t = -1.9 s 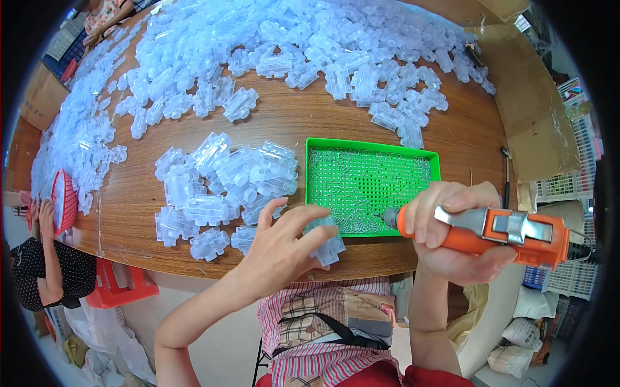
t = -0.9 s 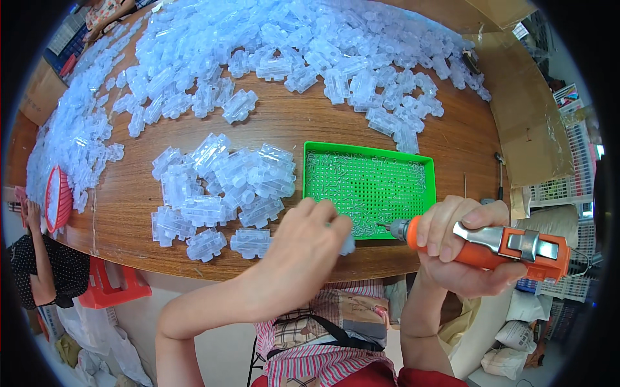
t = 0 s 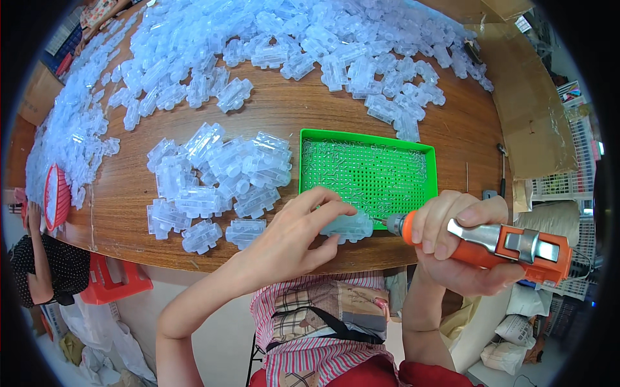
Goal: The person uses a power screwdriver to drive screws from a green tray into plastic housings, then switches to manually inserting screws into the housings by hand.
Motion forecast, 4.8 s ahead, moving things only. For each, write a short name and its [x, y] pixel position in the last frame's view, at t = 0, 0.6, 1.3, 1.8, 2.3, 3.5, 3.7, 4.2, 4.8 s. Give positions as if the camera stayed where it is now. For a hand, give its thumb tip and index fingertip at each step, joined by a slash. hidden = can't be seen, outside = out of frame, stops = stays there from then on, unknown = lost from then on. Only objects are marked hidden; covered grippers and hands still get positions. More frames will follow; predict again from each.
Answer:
orange power screwdriver: [484, 244] [476, 256] [437, 285] [422, 280] [486, 216] [472, 172] [442, 143] [442, 140] [474, 255]
clear plastic housing: [234, 94] [234, 94] [234, 94] [234, 94] [234, 94] [244, 94] [316, 227] [344, 236] [347, 239]
left hand: [335, 242]/[346, 212] [329, 250]/[338, 212] [344, 255]/[342, 214] [346, 255]/[346, 215] [234, 199]/[217, 155] [248, 119]/[230, 91] [303, 249]/[305, 207] [334, 256]/[339, 222] [336, 259]/[342, 226]
right hand: [521, 293]/[469, 213] [515, 321]/[455, 235] [403, 322]/[401, 261] [430, 326]/[389, 242] [512, 234]/[463, 182] [461, 173]/[432, 150] [432, 138]/[398, 123] [431, 127]/[401, 122] [518, 304]/[467, 224]

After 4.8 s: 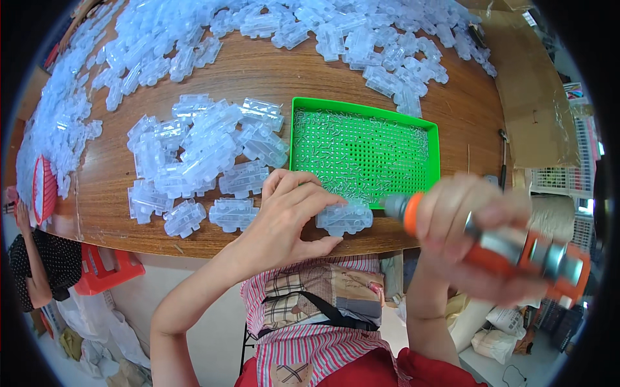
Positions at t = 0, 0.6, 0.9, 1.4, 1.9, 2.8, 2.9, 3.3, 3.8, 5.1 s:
orange power screwdriver: [494, 244] [446, 287] [444, 264] [509, 214] [504, 187] [449, 117] [448, 118] [466, 135] [479, 242] [504, 134]
clear plastic housing: [344, 218] [353, 214] [350, 214] [227, 160] hidden hidden hidden hidden hidden hidden
clear plastic housing: hidden hidden [174, 63] [174, 63] [177, 66] [330, 216] [333, 215] [331, 213] [330, 215] [367, 179]
left hand: [331, 240]/[339, 203] [337, 234]/[343, 199] [337, 236]/[344, 199] [184, 158]/[170, 132] [172, 73]/[191, 61] [324, 233]/[336, 170] [325, 232]/[332, 166] [331, 231]/[326, 171] [333, 231]/[331, 176] [365, 201]/[371, 151]
right hand: [535, 302]/[490, 207] [436, 356]/[400, 248] [466, 319]/[412, 221] [539, 244]/[489, 172] [526, 205]/[467, 143] [449, 112]/[402, 95] [448, 112]/[401, 96] [483, 145]/[422, 101] [514, 284]/[448, 216] [530, 144]/[446, 90]

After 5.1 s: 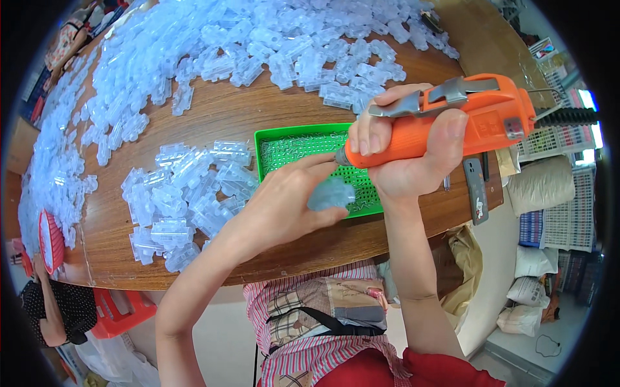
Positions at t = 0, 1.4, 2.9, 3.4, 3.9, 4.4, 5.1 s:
orange power screwdriver: [441, 123] [364, 285] [357, 21] stops
clear plastic housing: [331, 195] [310, 233] hidden hidden hidden hidden hidden
left hand: [336, 216]/[333, 168] [320, 247]/[301, 198] [237, 241]/[205, 205] [254, 245]/[219, 222] [249, 248]/[211, 222] [251, 253]/[218, 229] [257, 261]/[223, 237]
right hand: [471, 124]/[378, 96] [494, 263]/[387, 185] [409, 180]/[441, 115] unknown

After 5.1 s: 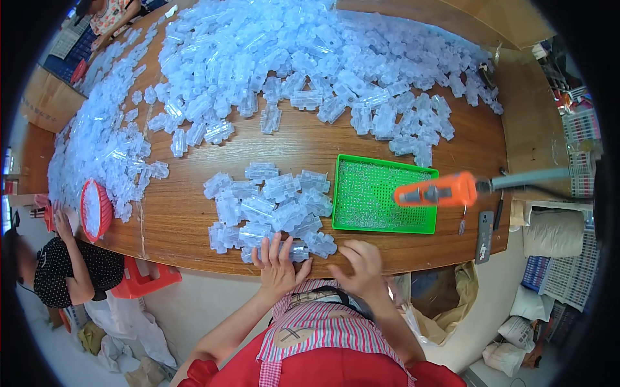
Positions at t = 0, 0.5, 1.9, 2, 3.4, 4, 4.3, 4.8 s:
clear plastic housing: [321, 244] [361, 257] [379, 243] [379, 243] [419, 251] [447, 250] [439, 240] [443, 245]
clear plastic housing: hidden hidden [345, 257] [349, 254] [380, 230] stops
clear plastic housing: [295, 251] [289, 247] [365, 242] stops
clear plastic housing: hidden hidden hidden hidden [308, 197] [319, 240] [311, 234] [318, 236]
left hand: [308, 259]/[289, 238] [297, 255]/[286, 237] [344, 276]/[335, 244] [348, 278]/[338, 243] [298, 209]/[301, 194] [331, 255]/[326, 225] [314, 247]/[309, 222] [321, 251]/[319, 226]
right hand: [336, 263]/[346, 248] [350, 259]/[365, 232] [365, 261]/[364, 246] [365, 261]/[364, 247] [408, 254]/[413, 245] [439, 243]/[444, 236] [428, 233]/[433, 225] [435, 237]/[447, 226]

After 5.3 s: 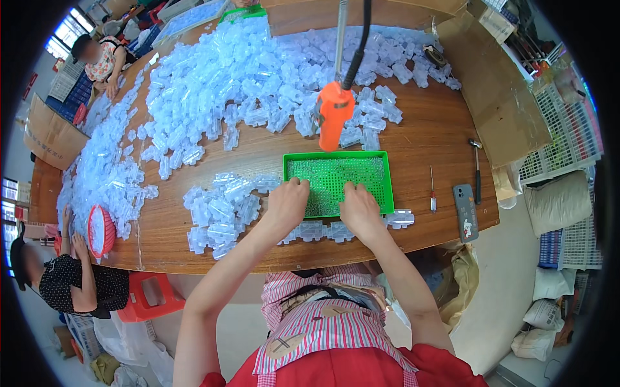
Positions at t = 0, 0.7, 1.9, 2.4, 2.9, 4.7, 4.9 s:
handful of small screws: hidden hidden [313, 200] [315, 205] [330, 212] [372, 259] [370, 258]
left hand: [296, 199]/[299, 190] [305, 206]/[306, 197] [304, 189]/[303, 181] [291, 184]/[313, 180] [316, 181]/[340, 172] [374, 237]/[386, 240] [372, 235]/[385, 238]
right hand: [347, 206]/[349, 194] [339, 207]/[335, 201] [330, 213]/[326, 209] [313, 199]/[312, 199] [333, 208]/[322, 200] [414, 223]/[416, 219] [414, 224]/[415, 218]

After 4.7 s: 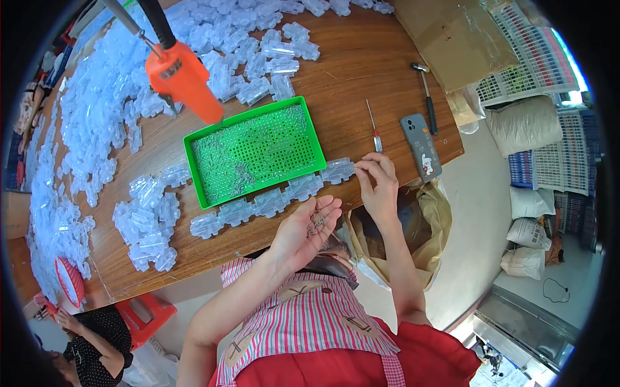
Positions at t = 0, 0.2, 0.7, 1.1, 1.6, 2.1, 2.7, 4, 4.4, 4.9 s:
left hand: [312, 199]/[328, 198] [308, 197]/[326, 197] [302, 184]/[333, 182] [302, 184]/[334, 184] [312, 198]/[337, 201] [311, 198]/[336, 200] [308, 195]/[333, 197] [307, 200]/[325, 200] stops
right hand: [358, 170]/[359, 166] [359, 171]/[358, 165] [336, 206]/[336, 197] [331, 215]/[328, 206] [356, 181]/[355, 178] [348, 181]/[351, 177] [347, 180]/[355, 175] [341, 180]/[340, 172] [334, 179]/[338, 165] [335, 180]/[336, 165]

